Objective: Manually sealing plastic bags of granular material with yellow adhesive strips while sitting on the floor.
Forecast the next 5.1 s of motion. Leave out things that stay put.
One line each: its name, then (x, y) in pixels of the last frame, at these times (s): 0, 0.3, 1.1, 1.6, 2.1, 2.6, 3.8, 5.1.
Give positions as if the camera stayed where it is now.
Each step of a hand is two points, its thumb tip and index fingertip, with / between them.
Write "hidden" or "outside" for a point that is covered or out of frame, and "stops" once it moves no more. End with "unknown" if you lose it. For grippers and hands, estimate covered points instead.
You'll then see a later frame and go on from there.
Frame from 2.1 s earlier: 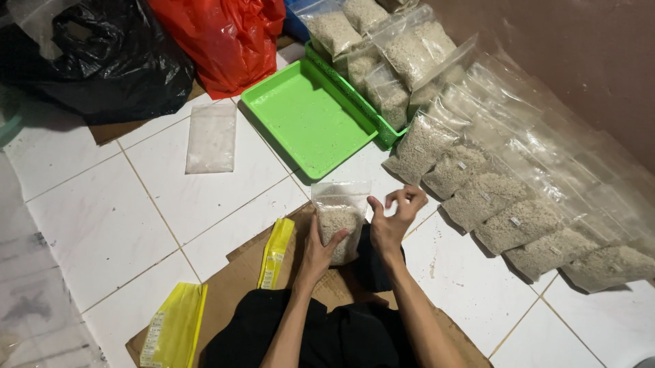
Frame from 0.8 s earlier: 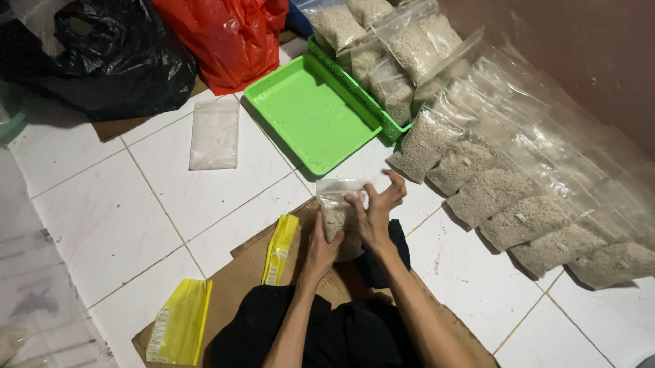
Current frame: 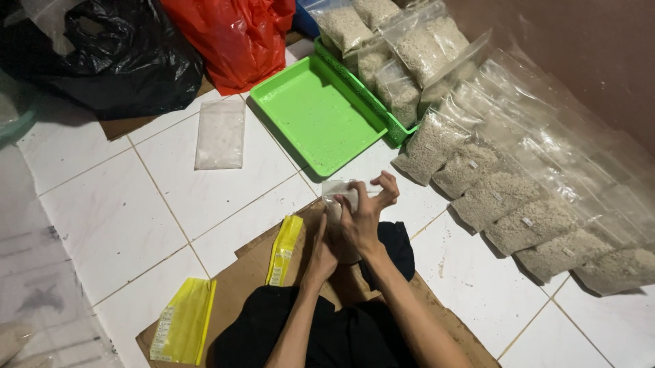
clear zip bag of beige granules: (343, 220) (342, 217) (356, 216) (330, 220) (323, 222) (332, 222) (331, 219) (337, 230)
black cloth: (391, 255) (391, 255) (391, 255) (391, 255) (391, 255) (391, 255) (391, 255) (378, 250)
left hand: (335, 251)/(322, 216) (341, 249)/(323, 215) (355, 229)/(322, 207) (323, 227)/(296, 220) (313, 220)/(298, 211) (323, 214)/(308, 206) (323, 217)/(315, 208) (324, 223)/(322, 214)
right hand: (329, 192)/(346, 185) (315, 197)/(332, 169) (367, 199)/(379, 206) (338, 219)/(358, 224) (348, 207)/(358, 192) (360, 209)/(360, 181) (346, 204)/(344, 171) (395, 252)/(389, 243)

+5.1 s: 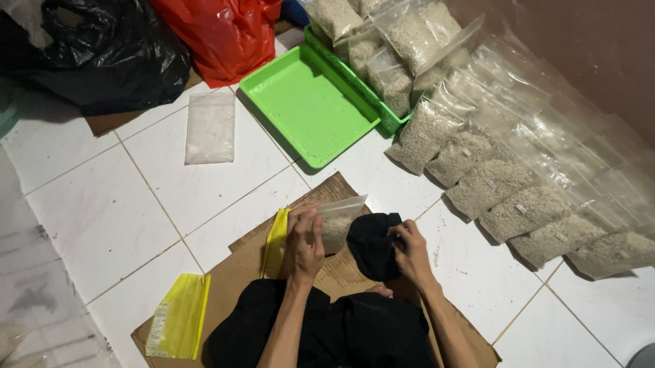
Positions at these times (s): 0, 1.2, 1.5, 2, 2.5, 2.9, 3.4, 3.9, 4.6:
clear zip bag of beige granules: (334, 225) (333, 222) (334, 221) (334, 221) (336, 222) (324, 218) (328, 231) (297, 211) (320, 217)
black cloth: (374, 245) (374, 244) (375, 243) (380, 240) (375, 229) (361, 207) (318, 180) (331, 261) (366, 220)
left hand: (321, 218)/(319, 209) (322, 217)/(323, 204) (321, 217)/(322, 205) (322, 218)/(323, 206) (326, 218)/(325, 204) (318, 219)/(298, 216) (303, 213)/(309, 210) (264, 208)/(280, 197) (288, 198)/(303, 190)
right hand: (394, 245)/(388, 237) (386, 244)/(390, 220) (379, 242)/(393, 220) (396, 249)/(392, 218) (382, 258)/(373, 232) (350, 227)/(355, 201) (331, 211)/(315, 184) (354, 277)/(333, 267) (359, 209)/(330, 203)

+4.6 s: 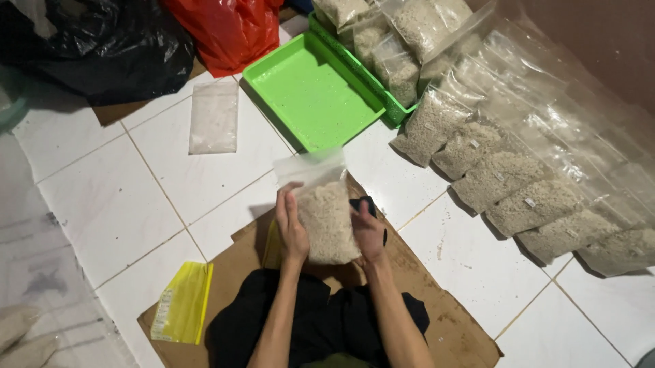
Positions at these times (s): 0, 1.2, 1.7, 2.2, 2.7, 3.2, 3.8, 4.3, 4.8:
clear zip bag of beige granules: (322, 212) (348, 191) (361, 193) (358, 197) (347, 202) (347, 214) (347, 209) (364, 201) (353, 196)
black cloth: (368, 217) (349, 196) (367, 223) (371, 218) (366, 198) (352, 185) (356, 199) (374, 231) (331, 208)
left hand: (289, 194)/(305, 185) (379, 224)/(371, 185) (370, 253)/(381, 216) (377, 247)/(387, 213) (382, 221)/(384, 194) (367, 190)/(360, 164) (368, 209)/(363, 179) (386, 258)/(388, 224) (365, 232)/(331, 191)
right hand: (363, 203)/(334, 197) (369, 210)/(388, 190) (359, 217)/(360, 212) (350, 222)/(354, 210) (361, 218)/(355, 215) (359, 220)/(356, 224) (335, 206)/(337, 212) (369, 215)/(375, 202) (354, 205)/(367, 171)

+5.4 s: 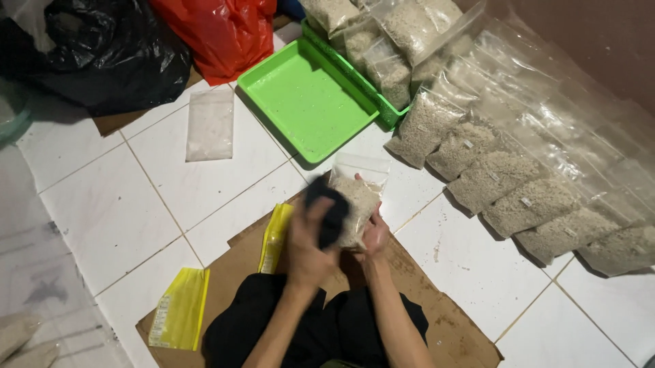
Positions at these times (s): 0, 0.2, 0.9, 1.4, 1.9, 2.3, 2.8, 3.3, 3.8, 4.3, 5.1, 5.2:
clear zip bag of beige granules: (355, 202) (356, 204) (347, 205) (366, 204) (337, 216) (367, 204) (380, 207) (390, 206) (349, 201) (343, 193) (343, 193) (356, 189)
black cloth: (326, 212) (352, 216) (349, 211) (361, 238) (353, 207) (312, 243) (317, 229) (306, 230) (307, 227) (298, 220) (334, 190) (349, 210)
left hand: (343, 236)/(333, 200) (373, 242)/(363, 201) (363, 234)/(362, 203) (370, 264)/(377, 235) (363, 229)/(368, 197) (308, 236)/(295, 224) (308, 225)/(298, 224) (290, 223)/(284, 223) (309, 235)/(288, 229) (328, 232)/(314, 218) (357, 200)/(352, 168) (365, 232)/(365, 200)
right hand: (387, 200)/(357, 190) (366, 213)/(354, 211) (344, 226)/(356, 214) (354, 227)/(351, 224) (353, 227)/(348, 218) (411, 207)/(375, 184) (356, 209)/(372, 205) (406, 201)/(399, 195) (333, 219)/(348, 200) (313, 218)/(347, 189) (356, 215)/(362, 204) (358, 214)/(362, 203)

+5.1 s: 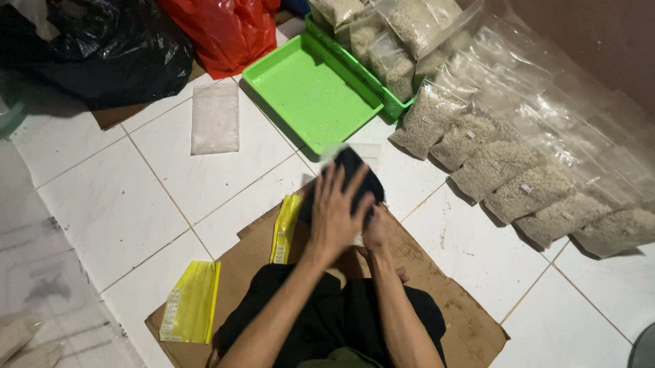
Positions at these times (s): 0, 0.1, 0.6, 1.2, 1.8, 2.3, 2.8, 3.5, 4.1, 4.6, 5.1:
clear zip bag of beige granules: (348, 192) (359, 188) (354, 195) (355, 195) (362, 192) (346, 199) (343, 216) (364, 195) stops
black cloth: (350, 186) (365, 206) (367, 205) (366, 221) (375, 216) (373, 198) (360, 178) (382, 212) (375, 217) (304, 213) (310, 217)
left hand: (373, 196)/(368, 165) (380, 227)/(380, 196) (381, 230)/(387, 197) (372, 246)/(380, 215) (382, 244)/(390, 207) (383, 220)/(387, 184) (370, 185)/(368, 162) (386, 238)/(394, 202) (374, 244)/(385, 208) (301, 211)/(284, 215) (307, 208)/(292, 211)
right hand: (360, 213)/(366, 202) (362, 213)/(366, 202) (359, 213)/(358, 201) (388, 197)/(363, 194) (376, 198)/(366, 197) (354, 216)/(356, 202) (367, 208)/(361, 199) (377, 202)/(370, 198) (389, 197)/(377, 188) (334, 217)/(336, 215) (350, 213)/(348, 209)

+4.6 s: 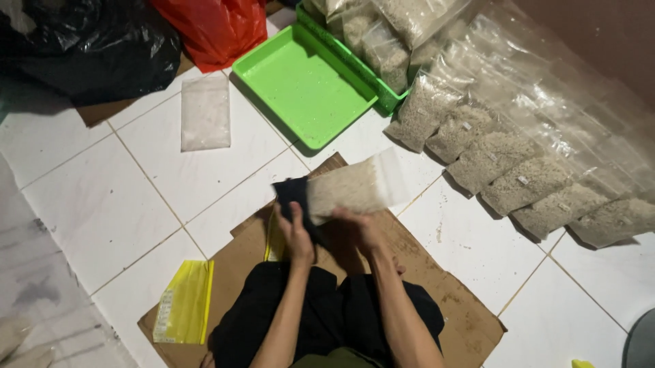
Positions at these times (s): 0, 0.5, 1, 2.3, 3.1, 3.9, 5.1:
clear zip bag of beige granules: (355, 187) (357, 187) (365, 178) (339, 207) (341, 188) (340, 200) (315, 189)
black cloth: (296, 204) (302, 207) (316, 211) (341, 161) (307, 188) (356, 163) (326, 246)
left hand: (293, 202)/(277, 207) (298, 199)/(283, 202) (324, 200)/(305, 197) (351, 170)/(342, 150) (341, 191)/(315, 177) (372, 163)/(362, 145) (317, 201)/(309, 195)
right hand: (326, 207)/(327, 206) (342, 204)/(341, 199) (358, 197)/(365, 181) (356, 203)/(351, 198) (382, 185)/(351, 172) (363, 198)/(361, 193) (329, 188)/(325, 174)

